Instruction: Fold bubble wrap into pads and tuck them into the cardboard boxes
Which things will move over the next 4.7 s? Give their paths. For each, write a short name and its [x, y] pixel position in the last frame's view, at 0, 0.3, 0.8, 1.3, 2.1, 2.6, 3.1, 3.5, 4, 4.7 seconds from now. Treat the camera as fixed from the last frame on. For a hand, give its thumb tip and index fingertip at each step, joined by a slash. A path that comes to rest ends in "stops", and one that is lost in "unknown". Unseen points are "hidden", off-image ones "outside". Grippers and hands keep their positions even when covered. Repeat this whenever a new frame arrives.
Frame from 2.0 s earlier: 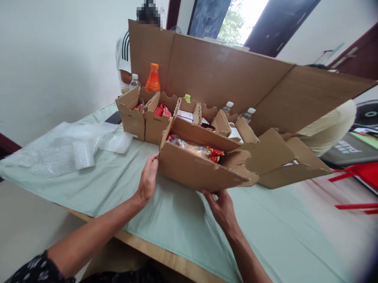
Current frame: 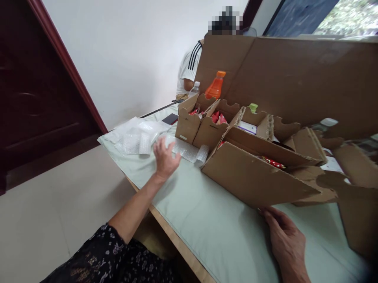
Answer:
bubble wrap sheet: [145, 143] [144, 141] [198, 215] [201, 222] [228, 233] [222, 232] [217, 227] [222, 233] [229, 239] [230, 244]
left hand: [176, 154]/[173, 143] [148, 148]/[141, 136] outside/[241, 278] [182, 199]/[187, 187] [181, 182]/[186, 176] [197, 209]/[204, 201] [197, 212]/[203, 206] [203, 215]/[219, 202] [198, 192]/[195, 195] [189, 220]/[199, 199]

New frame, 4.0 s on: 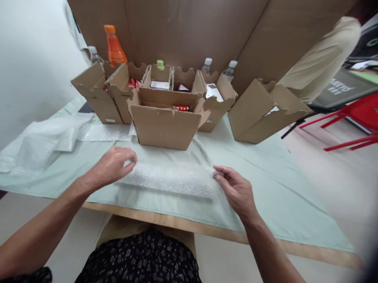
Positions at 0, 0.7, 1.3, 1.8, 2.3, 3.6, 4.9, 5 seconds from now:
bubble wrap sheet: [168, 179] [165, 182] [165, 182] [163, 181] [170, 181] [164, 197] [157, 175] [158, 175]
left hand: [133, 161]/[133, 165] [127, 189]/[132, 166] [139, 180]/[140, 163] [138, 209]/[145, 185] [124, 178]/[126, 177] [127, 157]/[130, 155] [149, 198]/[156, 191] [148, 195]/[156, 190]
right hand: [218, 174]/[216, 169] [234, 205]/[225, 186] [198, 188]/[197, 173] [209, 203]/[202, 201] [221, 185]/[220, 182] [193, 222]/[200, 192] [169, 191]/[173, 176] [165, 197]/[168, 180]

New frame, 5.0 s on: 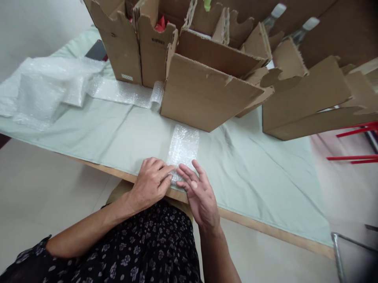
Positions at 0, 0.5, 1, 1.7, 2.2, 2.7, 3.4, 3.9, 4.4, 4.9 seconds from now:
cardboard box with red and yellow snack bag: [209, 83] [209, 83] [209, 83] [209, 83] [209, 83] [209, 83] [209, 83] [209, 83] [210, 84] [216, 69]
bubble wrap sheet: [183, 155] [184, 155] [185, 160] [189, 159] [192, 159] [195, 161] [197, 181] [250, 160] hidden hidden
left hand: [170, 173]/[177, 169] [167, 172]/[175, 167] [172, 175]/[176, 171] [172, 167]/[180, 160] [177, 169]/[182, 160] [183, 157]/[183, 151] [192, 185]/[197, 157] [192, 86]/[217, 44] [176, 99]/[191, 95] [171, 91]/[161, 50]
right hand: [191, 180]/[192, 162] [183, 187]/[178, 175] [189, 179]/[185, 173] [184, 181]/[184, 170] [190, 178]/[185, 172] [189, 176]/[191, 167] [201, 187]/[207, 164] [265, 162]/[266, 154] unknown

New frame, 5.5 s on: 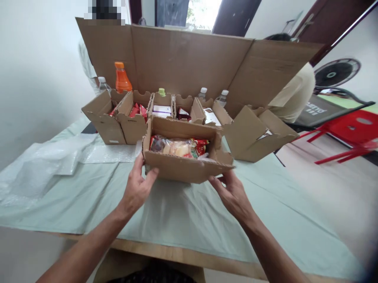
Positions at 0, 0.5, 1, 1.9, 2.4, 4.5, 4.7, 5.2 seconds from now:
cardboard box with red and yellow snack bag: [182, 151] [152, 130] [255, 192] [257, 163] [247, 148] [226, 131] stops
cardboard box with white carton: [214, 117] [214, 117] [214, 117] [214, 117] [214, 117] [239, 204] [189, 165] [172, 150]
left hand: [156, 167]/[151, 152] [130, 164]/[114, 146] [210, 177]/[210, 154] [237, 191]/[232, 168] [223, 189]/[224, 168] [190, 213]/[185, 179] [154, 185]/[152, 160] [126, 159]/[132, 152]
right hand: [208, 174]/[209, 168] [199, 155]/[198, 140] [263, 247]/[282, 234] [252, 195]/[259, 187] [244, 168]/[253, 167] [247, 230]/[251, 209] [209, 190]/[213, 175] [187, 177]/[191, 173]

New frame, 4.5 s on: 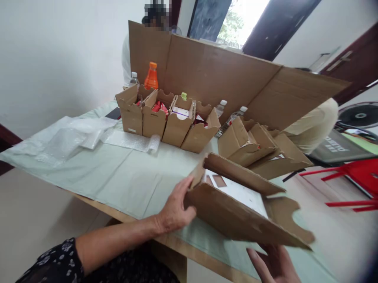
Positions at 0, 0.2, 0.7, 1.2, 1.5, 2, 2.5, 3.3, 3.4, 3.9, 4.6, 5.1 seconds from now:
cardboard box with white carton: [242, 203] [201, 162] [187, 147] [177, 143] [183, 140] [187, 142] stops
bubble wrap sheet: [131, 141] [131, 141] [129, 141] [135, 164] [138, 160] [139, 164] [160, 181] [172, 189] [170, 189] [175, 195] [171, 211] [169, 198]
left hand: [192, 207]/[193, 176] [163, 174]/[165, 152] [141, 147]/[146, 142] [145, 168]/[147, 171] [154, 162]/[157, 165] [150, 167]/[155, 166] [161, 186]/[167, 187] [141, 180]/[144, 175] [143, 185]/[145, 180] [156, 194]/[157, 176] [143, 170]/[144, 165] [173, 203]/[180, 179]
right hand: [243, 235]/[249, 219] [213, 190]/[219, 179] [193, 176]/[197, 174] [185, 169]/[189, 167] [190, 166]/[193, 166] [201, 170]/[201, 167] [197, 197]/[189, 185] [206, 206]/[205, 199] [203, 207]/[200, 203] [212, 197]/[209, 202] [217, 192]/[216, 191] [185, 196]/[187, 178]

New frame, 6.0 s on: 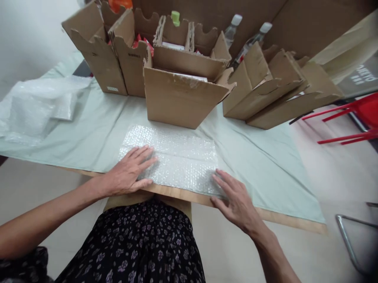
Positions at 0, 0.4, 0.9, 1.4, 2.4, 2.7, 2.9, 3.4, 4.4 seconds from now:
bubble wrap sheet: [169, 160] [172, 158] [178, 158] [172, 157] [165, 185] [169, 157] [168, 153] [166, 153] [169, 154]
left hand: [151, 178]/[156, 158] [144, 175]/[151, 157] [138, 145]/[137, 145] [135, 144]/[130, 143] [170, 170]/[177, 167] [154, 184]/[164, 163] [157, 178]/[160, 159] [154, 176]/[159, 172] [157, 164]/[159, 157]
right hand: [215, 191]/[211, 174] [221, 182]/[214, 181] [219, 160]/[219, 164] [211, 160]/[213, 159] [165, 230]/[158, 225] [195, 187]/[181, 176] [184, 169]/[180, 158] [175, 182]/[180, 160] [171, 176]/[166, 169]

